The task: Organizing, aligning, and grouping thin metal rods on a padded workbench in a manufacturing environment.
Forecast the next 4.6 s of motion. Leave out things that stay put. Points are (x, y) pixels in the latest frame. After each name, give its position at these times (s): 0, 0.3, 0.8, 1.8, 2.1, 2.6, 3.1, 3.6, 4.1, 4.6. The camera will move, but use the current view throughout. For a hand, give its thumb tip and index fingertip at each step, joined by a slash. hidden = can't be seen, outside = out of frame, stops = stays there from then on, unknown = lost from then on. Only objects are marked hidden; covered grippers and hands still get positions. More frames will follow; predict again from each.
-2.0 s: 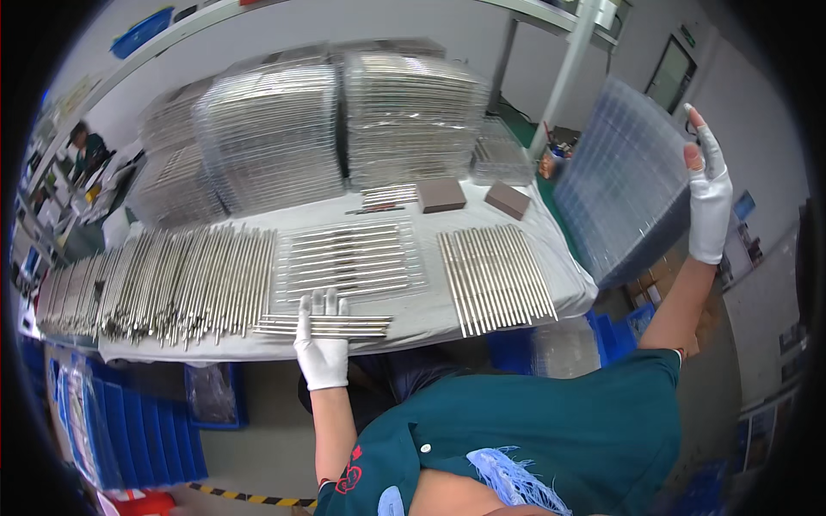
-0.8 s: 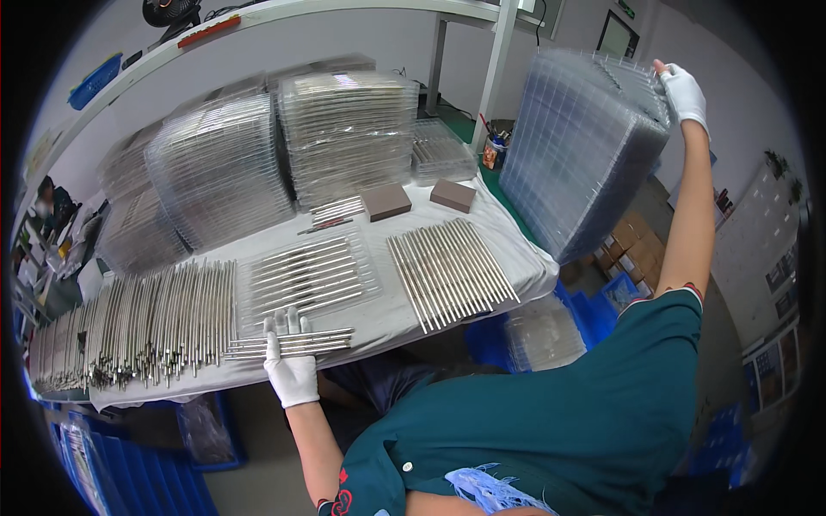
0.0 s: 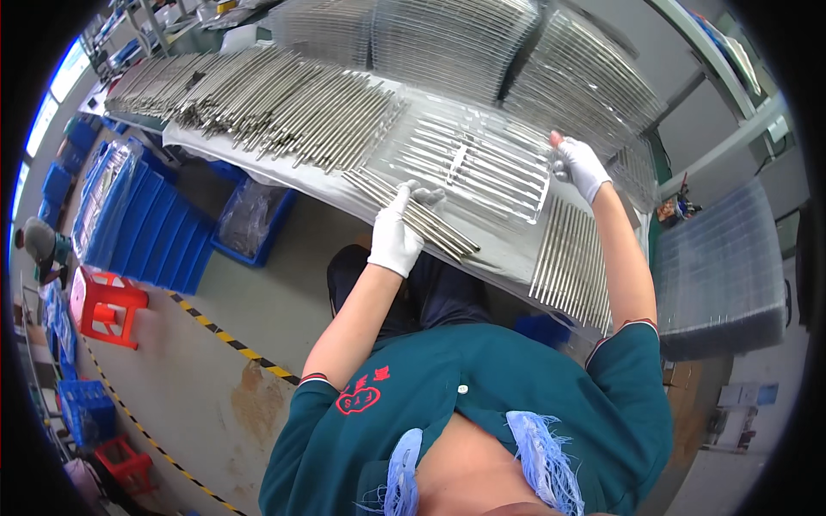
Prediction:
clear plastic tray: (467, 157) (452, 168) (449, 159) (455, 165) stops
small bunch of metal rods: (413, 213) (416, 218) (415, 217) (462, 168) (459, 167) (453, 170) (452, 171) (450, 172) (457, 174) (457, 174)
left hand: (401, 185)/(413, 183) (403, 187)/(417, 189) (403, 189)/(416, 188) (460, 196)/(465, 212) (453, 190)/(463, 204) (452, 189)/(465, 205) (452, 189)/(465, 203) (449, 191)/(458, 201) (500, 237)/(496, 234) (575, 220)/(572, 210)
right hand: (553, 131)/(550, 147) (546, 149)/(554, 159) (456, 201)/(456, 165) (500, 194)/(509, 209) (497, 190)/(510, 202) (503, 186)/(505, 175) (501, 184)/(500, 168) (500, 171)/(508, 138) (588, 250)/(599, 225) (578, 230)/(582, 211)

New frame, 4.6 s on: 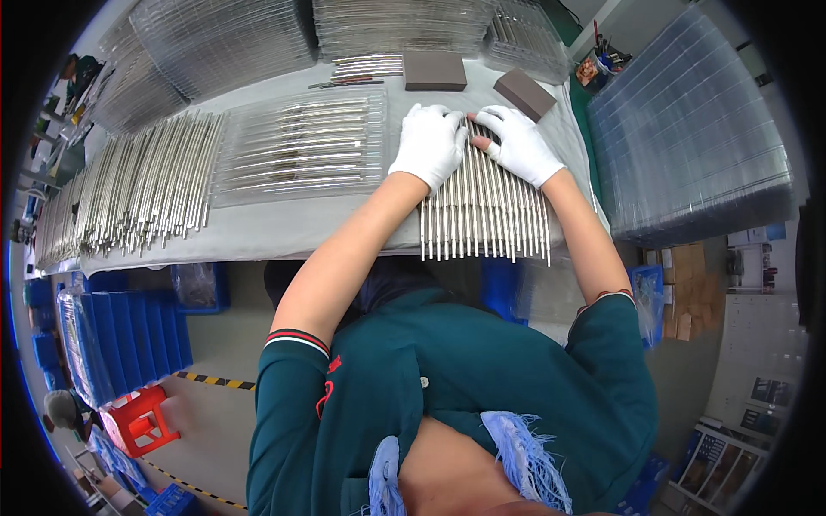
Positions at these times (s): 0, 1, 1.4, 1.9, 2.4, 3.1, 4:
brown sanding block: (524, 94) (524, 94) (524, 93) (519, 111) (510, 161) (494, 161) (532, 99)
left hand: (465, 132)/(459, 120) (475, 167)/(469, 140) (484, 270)/(493, 215) (471, 258)/(487, 223) (487, 281)/(497, 237) (496, 277)/(501, 235) (487, 286)/(496, 232)
right hand: (476, 140)/(473, 116) (499, 118)/(505, 99) (532, 99)/(555, 85) (535, 130)/(544, 95) (532, 175)/(520, 138) (521, 176)/(511, 140) (531, 156)/(549, 106)

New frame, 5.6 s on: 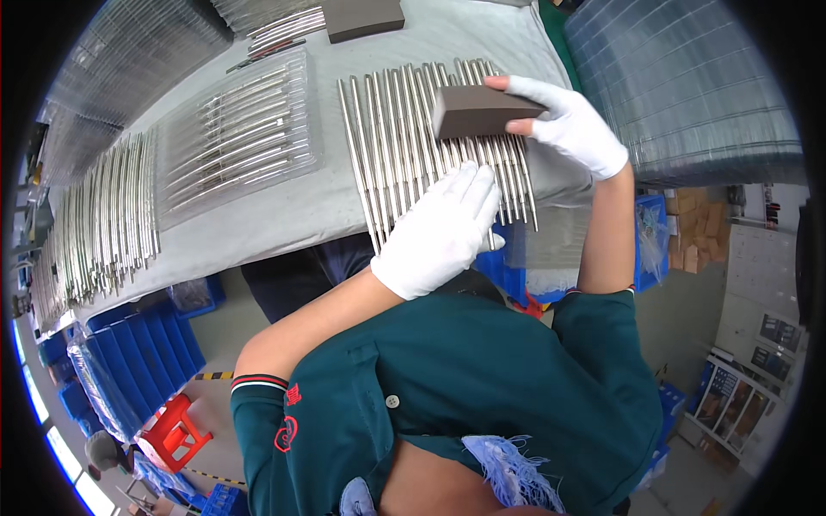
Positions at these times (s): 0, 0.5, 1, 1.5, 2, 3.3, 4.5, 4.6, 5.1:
brown sanding block: (485, 111) (449, 14) (432, 32) (538, 39) (522, 102) (511, 59) (475, 15) stops
left hand: (492, 245)/(495, 186) (496, 256)/(506, 183) (527, 227)/(542, 178) (524, 233)/(528, 182) (527, 233)/(535, 183) (531, 235)/(536, 187) (530, 239)/(537, 196) (521, 250)/(538, 203) (424, 257)/(377, 161)
right hand: (518, 128)/(493, 85) (474, 6)/outside (459, 34)/(437, 17) (557, 62)/(571, 19) (546, 116)/(528, 74) (529, 77)/(523, 35) (463, 60)/(447, 32) (432, 78)/(418, 50) (365, 31)/(348, 33)

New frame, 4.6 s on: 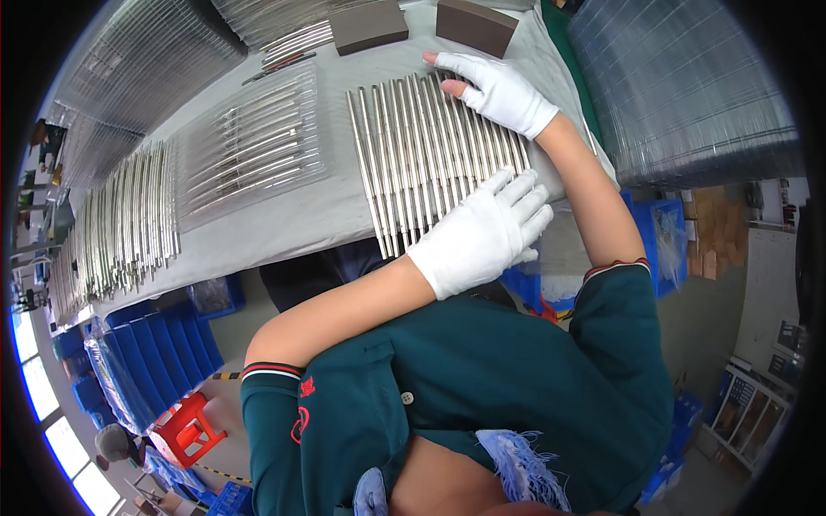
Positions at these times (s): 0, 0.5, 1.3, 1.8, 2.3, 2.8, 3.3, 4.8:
row of metal rods: (441, 159) (446, 156) (462, 156) (461, 156) (460, 156) (444, 160) (452, 160) (427, 163)
left hand: (529, 256)/(546, 209) (434, 262)/(388, 169) (466, 242)/(442, 170) (462, 244)/(439, 172) (459, 276)/(492, 217) (432, 286)/(464, 232) (443, 286)/(479, 239) unknown
right hand: (441, 88)/(428, 61) (373, 45)/(359, 46) (402, 28)/(375, 46) (384, 63)/(374, 40) (375, 94)/(349, 55) (354, 102)/(327, 67) (369, 97)/(344, 59) (412, 95)/(394, 49)

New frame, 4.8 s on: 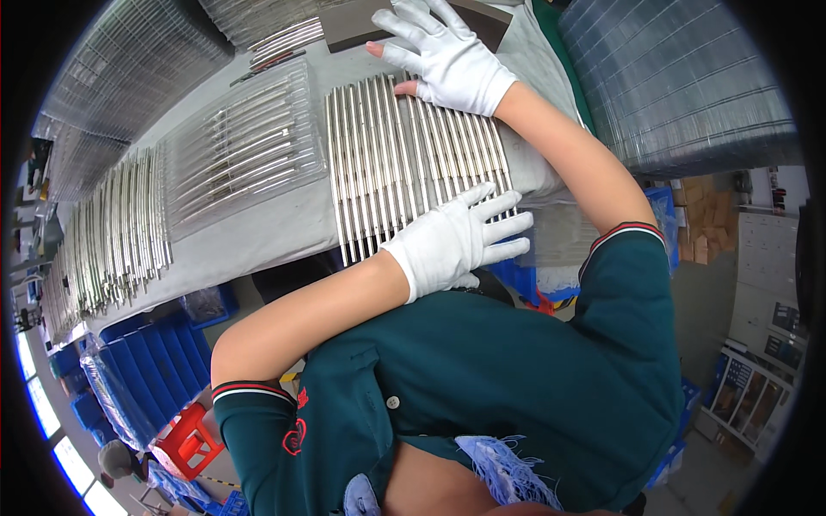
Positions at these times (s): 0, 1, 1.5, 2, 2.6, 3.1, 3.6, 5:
row of metal rods: (418, 160) (419, 156) (435, 158) (431, 160) (426, 159) (417, 160) (447, 153) (461, 155)
right hand: (401, 91)/(380, 44) (415, 88)/(395, 43) (429, 83)/(408, 26) (429, 99)/(401, 44) (446, 104)/(417, 46) (332, 104)/(310, 49) (376, 94)/(349, 53) (477, 104)/(462, 56)

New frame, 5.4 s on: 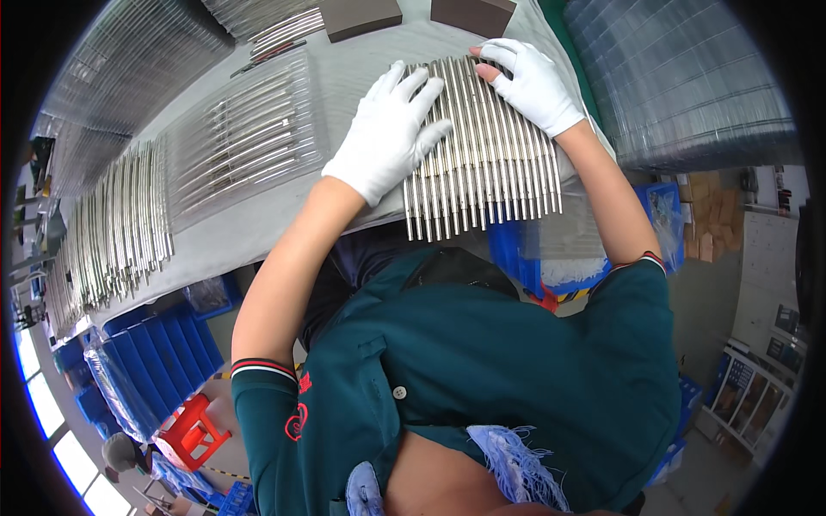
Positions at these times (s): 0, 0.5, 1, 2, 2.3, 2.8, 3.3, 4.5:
brown sanding block: (472, 13) (472, 13) (472, 13) (487, 51) (454, 114) (509, 95) (470, 5) (472, 13)
left hand: (447, 123)/(436, 81) (458, 73)/(452, 52) (465, 96)/(460, 72) (476, 239)/(484, 189) (489, 242)/(491, 192) (494, 239)/(495, 194) (482, 247)/(489, 187) (463, 80)/(449, 54)
right hand: (480, 71)/(475, 52) (478, 72)/(473, 53) (498, 49)/(499, 23) (507, 67)/(506, 24) (498, 125)/(470, 80) (532, 110)/(505, 66) (488, 17)/outside (471, 70)/(474, 55)

